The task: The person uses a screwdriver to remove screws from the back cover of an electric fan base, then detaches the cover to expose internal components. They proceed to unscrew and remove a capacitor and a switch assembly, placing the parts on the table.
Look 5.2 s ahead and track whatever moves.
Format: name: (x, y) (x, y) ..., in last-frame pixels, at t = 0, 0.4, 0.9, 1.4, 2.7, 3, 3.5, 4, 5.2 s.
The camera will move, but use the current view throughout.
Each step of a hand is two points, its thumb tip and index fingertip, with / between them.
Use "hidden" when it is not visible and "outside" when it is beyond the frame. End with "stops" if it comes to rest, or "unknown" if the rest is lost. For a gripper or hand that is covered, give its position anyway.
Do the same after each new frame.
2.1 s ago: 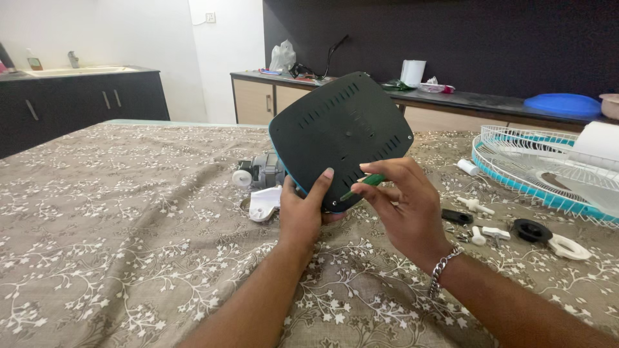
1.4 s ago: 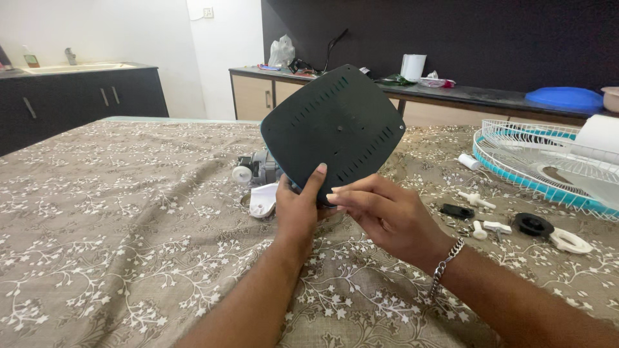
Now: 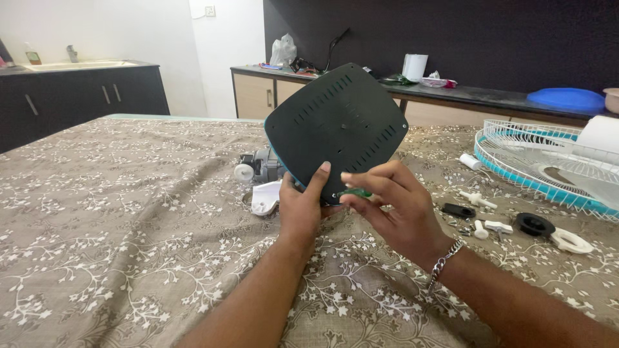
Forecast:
black vented base cover: (337, 131) (338, 131) (338, 131) (337, 132) (338, 133) (337, 132) (337, 133) (340, 136) (370, 162)
teal fan base housing: (280, 162) (280, 160) (280, 160) (278, 159) (279, 159) (279, 158) (279, 159) (281, 159) (318, 159)
green-handled screwdriver: (356, 193) (360, 184) (360, 181) (354, 187) (361, 189) (362, 186) (362, 190) (384, 170) (356, 210)
small silver screw: (404, 126) (405, 127) (405, 129) (403, 127) (402, 130) (403, 129) (401, 131) (403, 133) (416, 186)
left hand: (325, 164)/(316, 165) (326, 165)/(316, 164) (326, 165)/(314, 165) (324, 166)/(314, 166) (326, 166)/(316, 167) (326, 166)/(315, 167) (326, 166)/(314, 165) (328, 171)/(315, 169) (345, 187)/(331, 177)
right hand: (347, 203)/(345, 177) (357, 187)/(355, 167) (365, 188)/(362, 164) (356, 196)/(351, 172) (355, 202)/(351, 174) (362, 195)/(358, 166) (352, 202)/(354, 174) (370, 168)/(365, 179) (339, 225)/(355, 225)

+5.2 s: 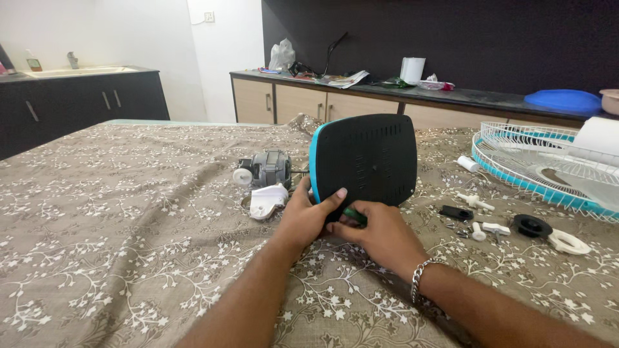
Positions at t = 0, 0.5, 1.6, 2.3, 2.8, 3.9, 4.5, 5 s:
black vented base cover: (367, 166) (366, 170) (341, 161) (339, 134) (319, 147) (311, 152) (312, 154) (307, 158)
green-handled screwdriver: (353, 215) (346, 222) (462, 191) (409, 204) (403, 178) (419, 186) (387, 215) (402, 213)
small silver screw: (412, 190) (412, 200) (396, 199) (387, 189) (378, 190) (377, 186) (377, 187) (373, 191)
left hand: (342, 192)/(328, 182) (338, 193)/(326, 179) (293, 164)/(284, 164) (316, 169)/(309, 169) (353, 180)/(342, 183) (365, 184)/(361, 184) (364, 185)/(365, 188) (358, 186)/(359, 190)
right hand: (336, 230)/(352, 230) (341, 236)/(342, 224) (442, 199)/(445, 206) (394, 174)/(384, 189) (433, 165)/(393, 193) (404, 189)/(404, 185) (389, 214)/(383, 210) (407, 205)/(389, 216)

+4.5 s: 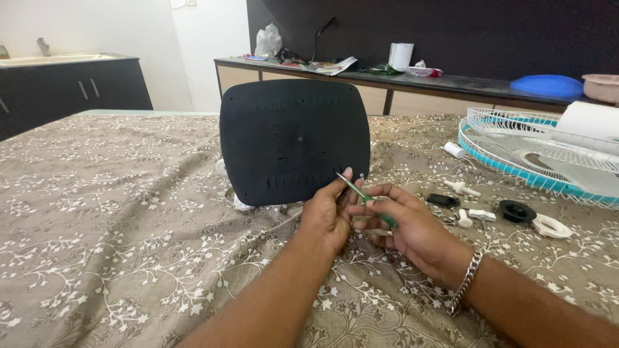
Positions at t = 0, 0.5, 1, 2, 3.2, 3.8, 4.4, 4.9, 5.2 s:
green-handled screwdriver: (370, 202) (385, 199) (386, 199) (388, 196) (380, 191) (382, 193) (383, 195) (383, 191) (381, 187)
right hand: (372, 201)/(367, 197) (390, 192)/(373, 203) (389, 193)/(376, 200) (389, 189)/(381, 197) (374, 195)/(377, 192) (375, 196)/(380, 195) (376, 199)/(377, 195) (377, 192)/(380, 197) (380, 193)/(378, 191)

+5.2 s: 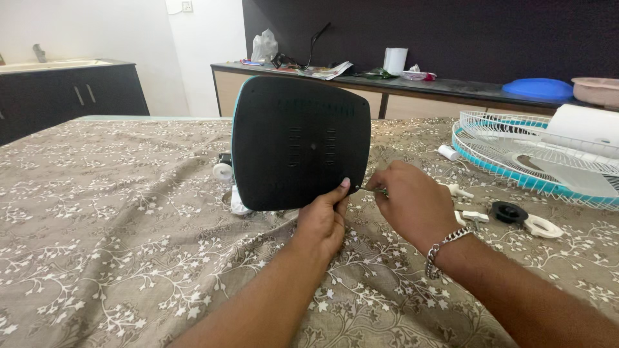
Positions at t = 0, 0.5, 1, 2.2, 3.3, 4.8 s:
green-handled screwdriver: (378, 189) (377, 193) (380, 190) (376, 183) (378, 190) (445, 184)
right hand: (377, 195)/(375, 193) (372, 197)/(375, 200) (372, 191)/(385, 208) (371, 199)/(374, 181) (360, 191)/(377, 190) (425, 198)/(429, 191)

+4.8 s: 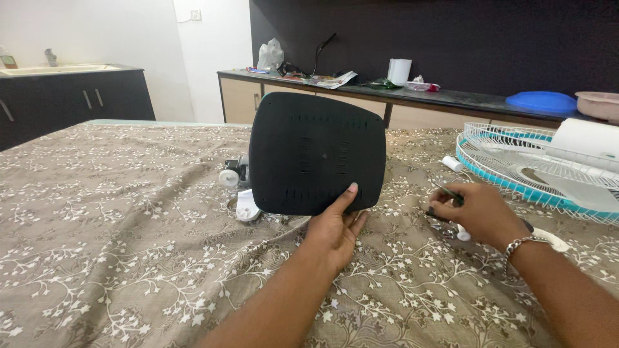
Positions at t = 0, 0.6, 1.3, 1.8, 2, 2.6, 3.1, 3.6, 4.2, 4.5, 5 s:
black vented base cover: (318, 155) (300, 165) (335, 176) (337, 175) (335, 180) (337, 183) (344, 197) (300, 211) (111, 247) (107, 255) (95, 247)
teal fan base housing: hidden hidden (270, 168) (271, 136) (276, 133) (291, 126) (331, 139) (359, 161) (330, 182) (333, 181) (334, 186)
green-handled screwdriver: (453, 196) (457, 209) (416, 189) (407, 181) (408, 187) (415, 189) hidden hidden (414, 190) (412, 193) (414, 211)
left hand: (356, 190)/(348, 189) (350, 188)/(341, 193) (365, 217)/(352, 212) (288, 187)/(257, 165) (287, 179)/(255, 169) (292, 177)/(259, 177) (306, 199)/(268, 185) (238, 183)/(242, 167) (85, 287)/(92, 271) (93, 311)/(87, 267) (121, 274)/(83, 232)
right hand: (432, 209)/(436, 203) (439, 220)/(441, 216) (392, 192)/(400, 184) (371, 184)/(391, 178) (368, 193)/(395, 180) (370, 196)/(399, 191) (413, 182)/(397, 192) (430, 173)/(407, 199) (393, 186)/(392, 200) (391, 188)/(392, 203) (414, 188)/(402, 196)

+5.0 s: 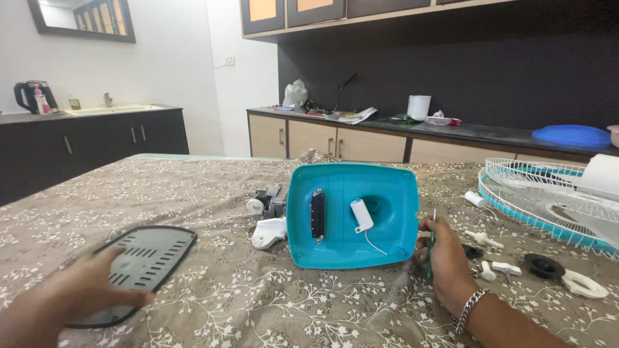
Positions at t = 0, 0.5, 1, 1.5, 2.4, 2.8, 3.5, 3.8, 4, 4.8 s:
black vented base cover: (133, 269) (122, 267) (122, 267) (122, 267) (120, 272) (122, 274) (129, 276) (132, 273) (131, 274) (128, 278)
green-handled screwdriver: (431, 242) (397, 216) (385, 239) (427, 224) (466, 238) (448, 236) (449, 239) (449, 240) (449, 240) (453, 236)
left hand: (153, 296)/(123, 255) (310, 195)/(304, 196) (321, 192)/(309, 196) (246, 187)/(233, 189) (110, 267)/(74, 274) (120, 264)/(73, 271) (123, 253)/(88, 286) (114, 262)/(79, 283) (106, 260)/(81, 278) (98, 273)/(81, 284)
right hand: (431, 219)/(419, 227) (398, 228)/(383, 218) (378, 244)/(382, 235) (429, 210)/(421, 209) (457, 266)/(461, 256) (461, 260)/(459, 255) (459, 256)/(462, 260) (458, 255)/(461, 257) (456, 255)/(461, 256) (456, 248)/(461, 252)

